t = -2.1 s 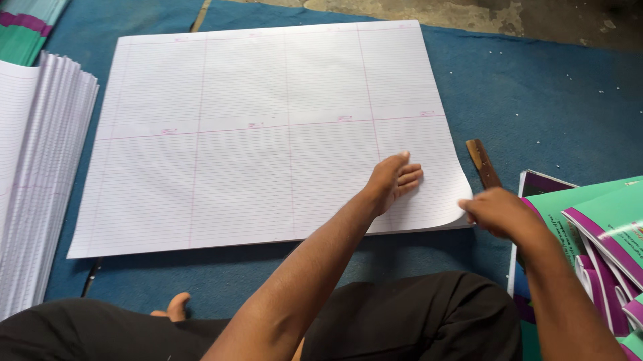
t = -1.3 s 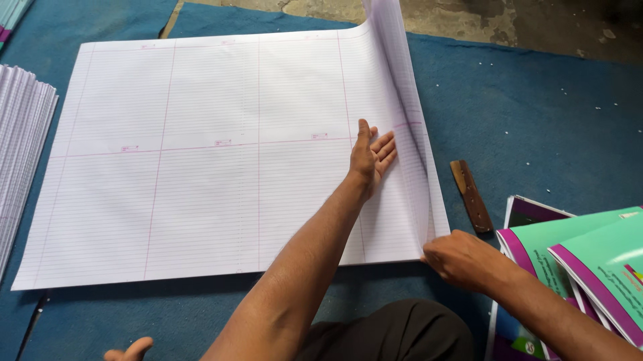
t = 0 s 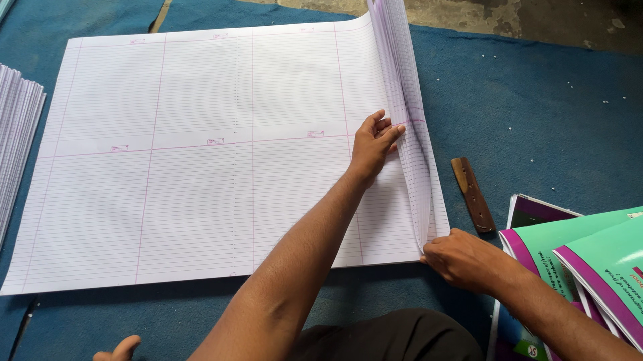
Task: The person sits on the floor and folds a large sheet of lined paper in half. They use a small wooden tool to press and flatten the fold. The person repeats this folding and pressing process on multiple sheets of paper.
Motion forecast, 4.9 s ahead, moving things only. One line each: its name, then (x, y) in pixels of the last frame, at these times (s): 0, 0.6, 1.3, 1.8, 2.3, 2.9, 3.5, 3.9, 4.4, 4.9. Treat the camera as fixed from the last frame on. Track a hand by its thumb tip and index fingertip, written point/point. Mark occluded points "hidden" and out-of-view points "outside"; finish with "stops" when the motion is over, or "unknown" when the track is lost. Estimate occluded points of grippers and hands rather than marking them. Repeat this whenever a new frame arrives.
bunch of large lined paper sheets: (229, 148) (228, 148) (228, 148) (229, 148) (229, 147) (229, 147) (229, 147) (230, 146) (227, 147) (248, 142)
left hand: (400, 127)/(382, 113) (397, 127)/(408, 122) (407, 127)/(407, 126) (403, 130)/(393, 136) (413, 127)/(400, 123) (407, 135)/(397, 113) (415, 130)/(407, 124) (405, 132)/(404, 137) (393, 126)/(393, 136) (403, 125)/(381, 98)
right hand: (421, 262)/(443, 271) (421, 263)/(443, 271) (421, 263)/(444, 272) (421, 263)/(444, 272) (421, 261)/(443, 272) (421, 263)/(444, 272) (421, 264)/(444, 272) (420, 265)/(446, 272) (413, 175)/(432, 187) (433, 146)/(428, 155)

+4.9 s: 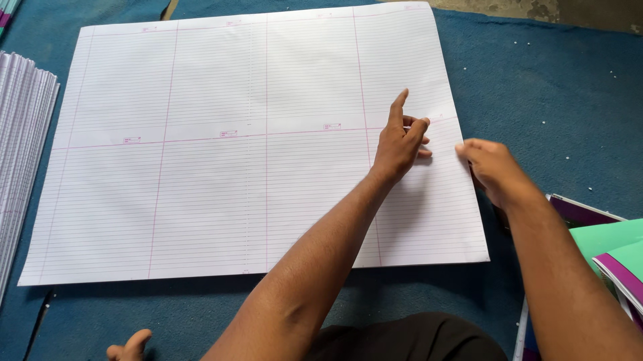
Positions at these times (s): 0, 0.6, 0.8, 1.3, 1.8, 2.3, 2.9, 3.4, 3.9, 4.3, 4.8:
bunch of large lined paper sheets: (261, 138) (245, 144) (232, 148) (251, 151) (199, 154) (164, 158) (156, 158) (157, 159) (162, 159) (150, 162) (140, 163)
left hand: (426, 120)/(402, 91) (415, 120)/(405, 138) (359, 124)/(356, 131) (218, 153)/(215, 156) (123, 159)/(113, 156) (64, 158)/(53, 155) (62, 161)/(44, 164) (45, 162)/(41, 164) (114, 145)/(100, 131) (194, 204)/(185, 146) (192, 202)/(191, 147)
right hand: (458, 144)/(452, 152) (412, 144)/(416, 148) (349, 146)/(357, 147) (286, 169)/(315, 128) (243, 171)/(268, 127) (215, 172)/(240, 127) (215, 141)/(235, 113) (221, 149)/(238, 117) (220, 153)/(239, 121) (225, 153)/(244, 122) (285, 162)/(296, 152)

